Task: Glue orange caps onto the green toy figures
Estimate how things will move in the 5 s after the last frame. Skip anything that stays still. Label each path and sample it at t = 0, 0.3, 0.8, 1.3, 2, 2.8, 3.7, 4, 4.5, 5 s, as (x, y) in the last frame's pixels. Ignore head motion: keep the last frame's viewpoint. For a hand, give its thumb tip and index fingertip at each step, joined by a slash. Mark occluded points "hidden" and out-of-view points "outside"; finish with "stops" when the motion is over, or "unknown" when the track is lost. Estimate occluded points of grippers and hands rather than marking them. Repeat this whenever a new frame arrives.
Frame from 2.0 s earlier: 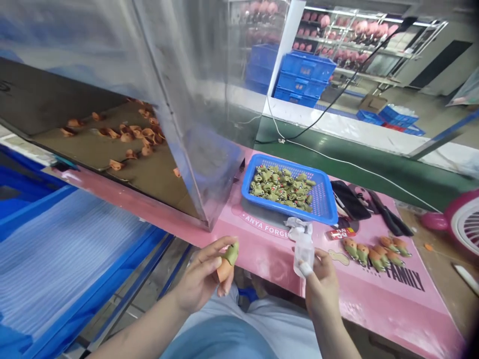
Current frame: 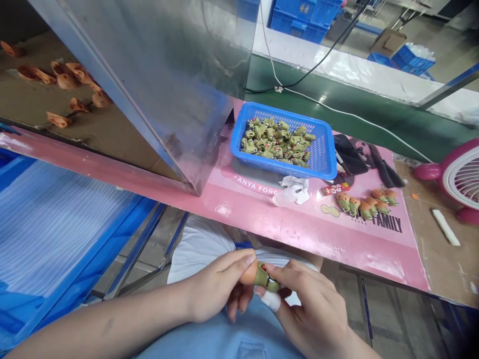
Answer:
green toy figure with orange cap: (259, 275) (260, 277) (260, 278) (266, 266) (268, 271) (263, 260) (265, 262) (264, 259) (257, 257) (256, 251)
white wiping cloth: (296, 187) (296, 187) (296, 187) (296, 187) (296, 187) (305, 210) (281, 276) (284, 270) (306, 230) (293, 260)
left hand: (259, 253)/(255, 283) (258, 254)/(255, 285) (258, 255)/(255, 287) (254, 239)/(255, 260) (267, 273)/(267, 258) (269, 279)/(278, 239) (261, 275)/(285, 251) (257, 271)/(282, 249) (255, 271)/(274, 236) (262, 267)/(270, 235)
right hand: (268, 288)/(264, 272) (268, 289)/(267, 272) (268, 291)/(266, 274) (275, 281)/(275, 262) (286, 279)/(276, 260) (307, 217)/(299, 209) (291, 291)/(271, 276) (293, 286)/(275, 265) (307, 235)/(303, 223) (299, 275)/(290, 259)

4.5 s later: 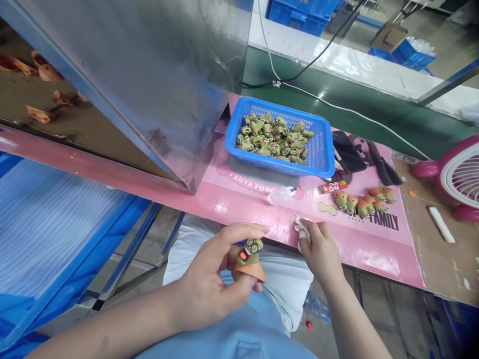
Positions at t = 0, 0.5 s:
white wiping cloth: (302, 229) (285, 264)
right hand: (303, 234)/(299, 221) (293, 277)/(284, 263)

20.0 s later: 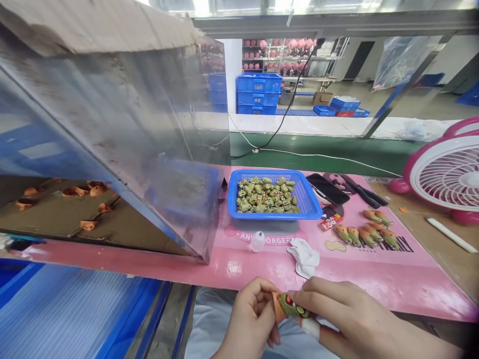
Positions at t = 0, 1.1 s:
left hand: (283, 297)/(280, 300) (277, 295)/(288, 311)

